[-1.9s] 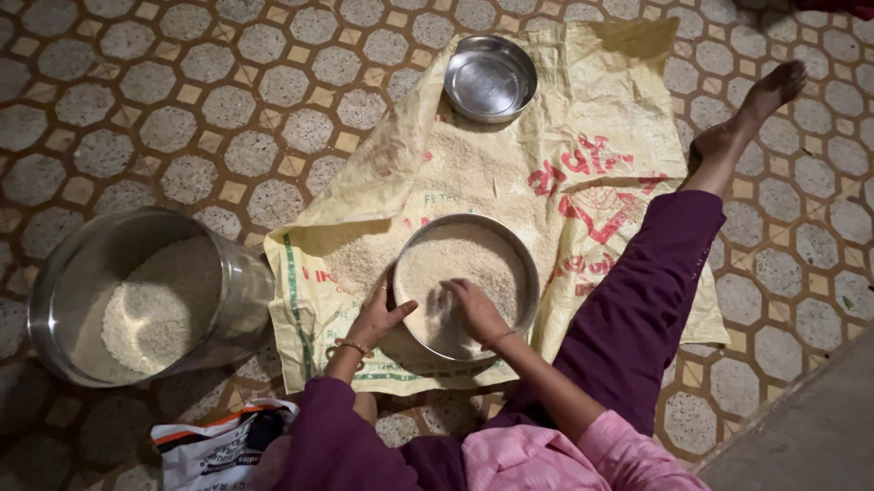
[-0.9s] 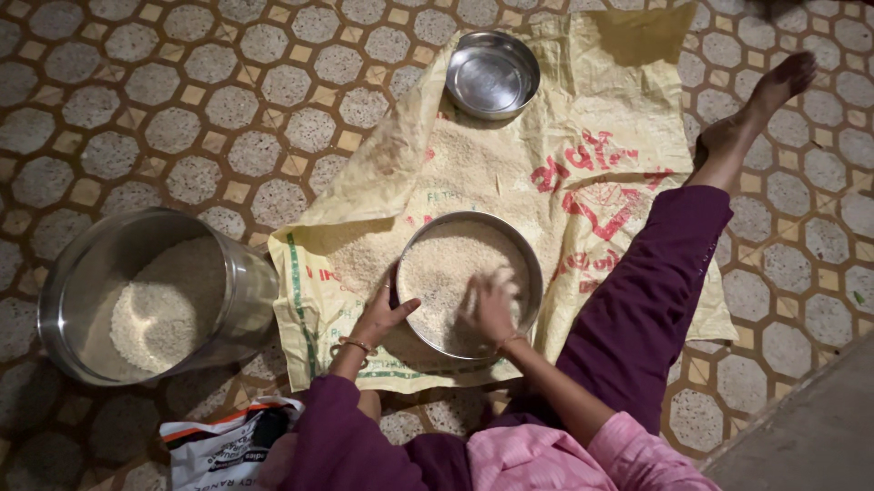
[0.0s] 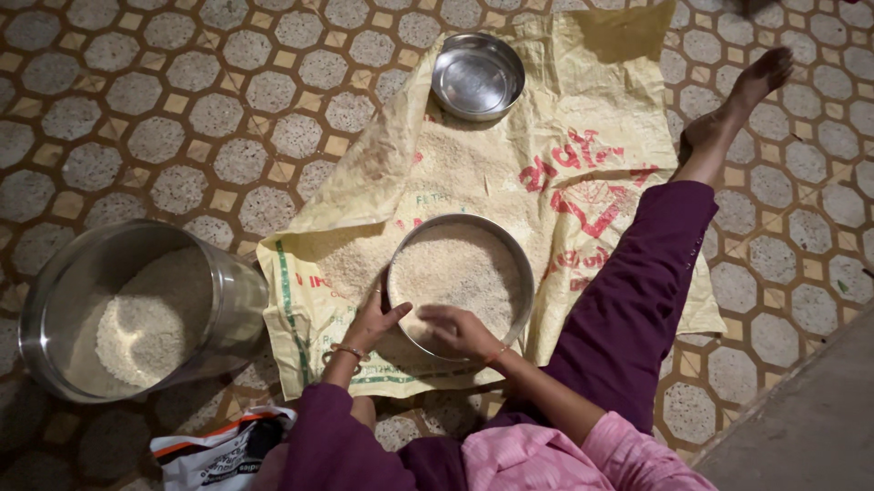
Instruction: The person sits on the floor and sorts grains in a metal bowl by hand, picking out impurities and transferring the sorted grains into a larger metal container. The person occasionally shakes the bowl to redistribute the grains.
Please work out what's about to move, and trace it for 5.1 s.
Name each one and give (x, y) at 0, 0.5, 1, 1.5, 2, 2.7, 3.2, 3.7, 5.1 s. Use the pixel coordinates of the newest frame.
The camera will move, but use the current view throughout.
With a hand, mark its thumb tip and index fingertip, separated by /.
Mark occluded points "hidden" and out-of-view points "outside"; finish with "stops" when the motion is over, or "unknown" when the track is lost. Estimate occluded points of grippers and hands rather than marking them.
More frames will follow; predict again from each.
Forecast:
right hand: (432, 331)/(423, 311) (438, 333)/(433, 301) (455, 280)/(477, 250) (441, 326)/(434, 324) (457, 304)/(442, 291) (463, 278)/(466, 259) (408, 300)/(396, 268) (463, 300)/(452, 296) (464, 311)/(454, 304)

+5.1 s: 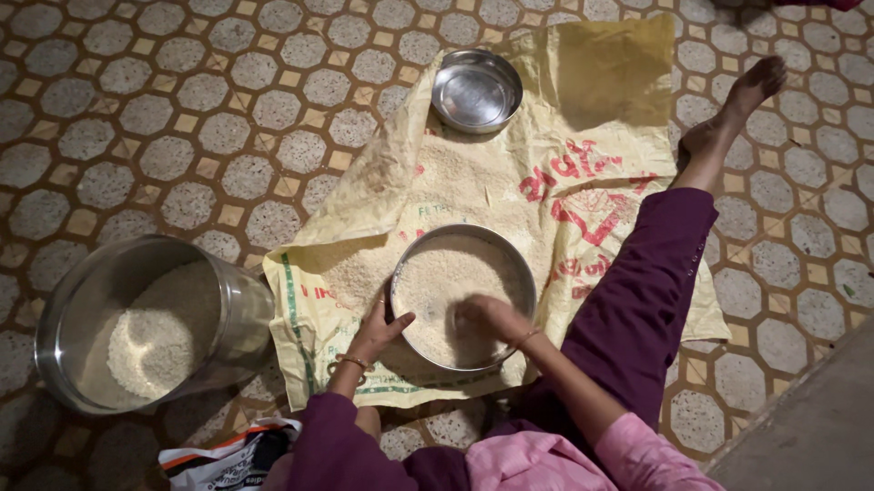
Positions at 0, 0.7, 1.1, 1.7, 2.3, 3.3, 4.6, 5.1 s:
round steel sieve: (463, 297) (464, 295) (481, 252) (468, 272) (449, 280) outside (491, 145) (513, 202)
left hand: (414, 316)/(391, 276) (401, 306)/(390, 288) (369, 292)/(392, 281) (375, 297)/(385, 292) (362, 296)/(384, 278) (361, 287)/(383, 288) stops
right hand: (465, 321)/(454, 314) (528, 264)/(523, 259) (552, 256)/(545, 252) (540, 265)/(533, 261) (516, 305)/(505, 316) (163, 297)/(161, 221) (524, 183)/(546, 155) (546, 255)/(575, 222)

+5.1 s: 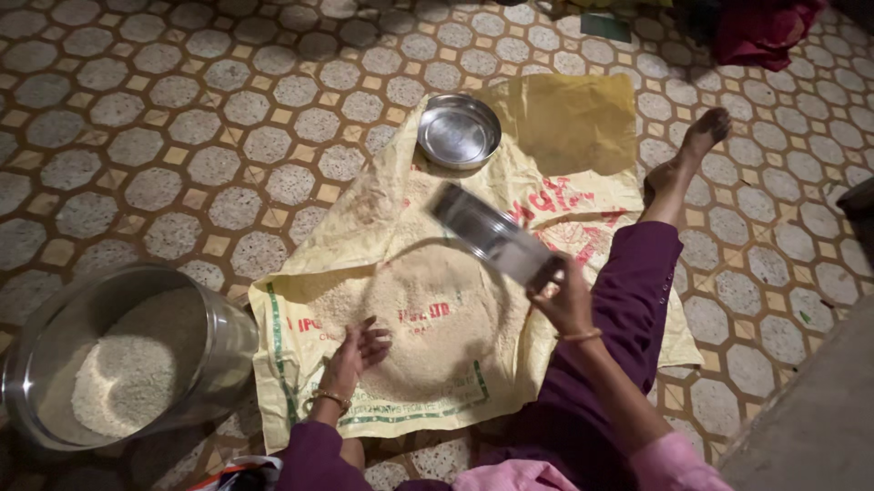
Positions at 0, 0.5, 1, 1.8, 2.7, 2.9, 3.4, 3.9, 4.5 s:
round steel sieve: (494, 237) (511, 290) (471, 314) (508, 274) (506, 223) (481, 203) (436, 210) (437, 254) (421, 285)
left hand: (347, 325)/(374, 319) (346, 327)/(372, 318) (356, 334)/(364, 340) (385, 321)/(387, 319) (401, 335)/(391, 316) (378, 309)/(368, 293) (352, 287)/(327, 270) (381, 284)/(363, 279) (414, 303)/(404, 283)
right hand: (527, 287)/(552, 255) (535, 353)/(564, 326) (522, 370)/(541, 328) (545, 337)/(575, 305) (526, 276)/(553, 258) (493, 256)/(524, 236) (465, 263)/(491, 234) (450, 313)/(483, 296) (444, 330)/(470, 316)

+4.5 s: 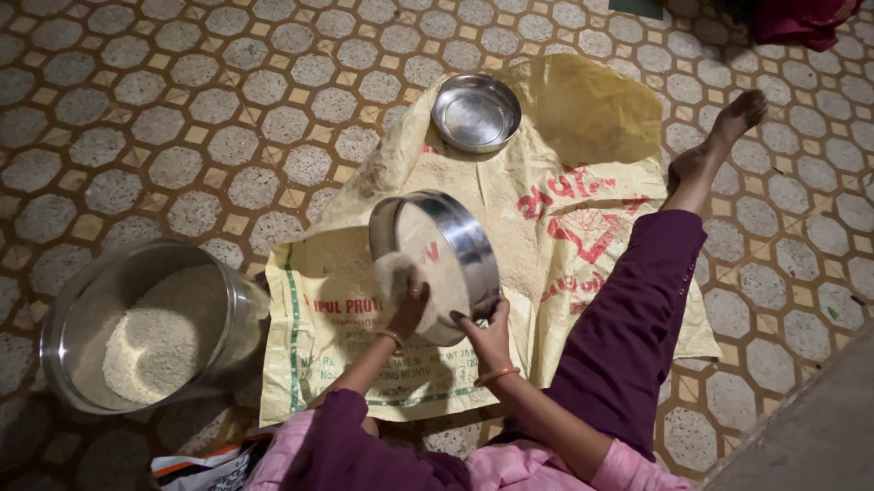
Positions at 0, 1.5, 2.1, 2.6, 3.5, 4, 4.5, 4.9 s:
round steel sieve: (434, 267) (469, 277) (459, 289) stops
left hand: (427, 286)/(416, 266) (363, 298)/(394, 296) (397, 312)/(383, 302) (406, 326)/(391, 295) (389, 313)/(375, 308) (393, 312)/(376, 309) (390, 313)/(380, 303) (387, 310)/(385, 303)
right hand: (456, 313)/(482, 300) (529, 279)/(522, 282) (519, 286)/(514, 279) (517, 284)/(522, 277) (427, 344)/(417, 341) (482, 269)/(476, 261) (459, 337)/(451, 333) (484, 312)/(469, 291)

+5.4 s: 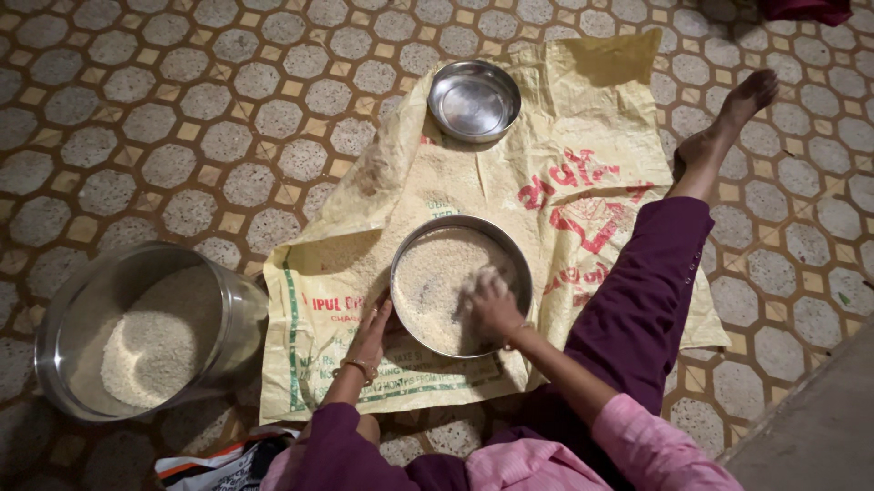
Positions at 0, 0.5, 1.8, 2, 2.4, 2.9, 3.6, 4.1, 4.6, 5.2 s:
right hand: (473, 304)/(463, 290) (454, 308)/(437, 306) (470, 316)/(454, 308) (472, 292)/(463, 292) (432, 323)/(427, 313) (428, 290)/(423, 284) (441, 268)/(440, 241) (418, 331)/(408, 327) (446, 309)/(441, 307) (406, 302)/(396, 291)

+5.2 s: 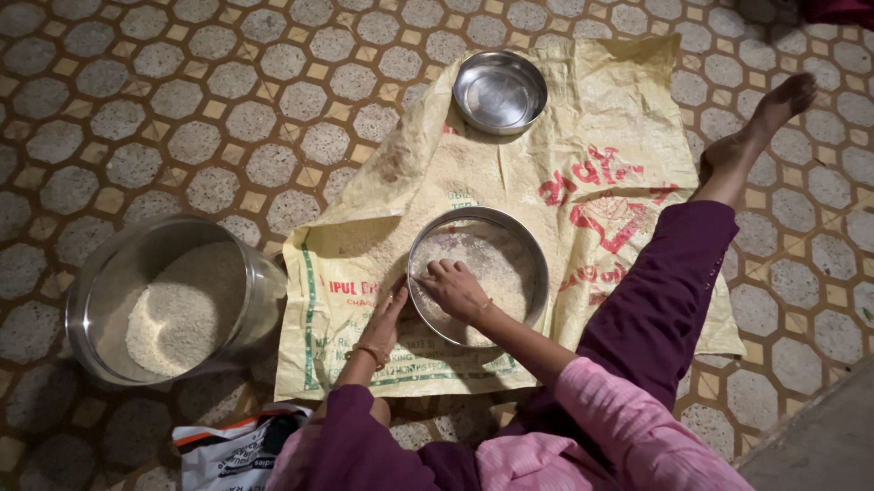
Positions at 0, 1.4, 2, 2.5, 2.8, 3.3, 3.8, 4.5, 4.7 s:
right hand: (424, 288)/(415, 278) (483, 289)/(467, 279) (496, 273)/(487, 259) (490, 252)/(479, 236) (478, 248)/(469, 232) (473, 321)/(463, 316) (438, 325)/(427, 316) (498, 288)/(489, 277) (493, 326)/(482, 321)

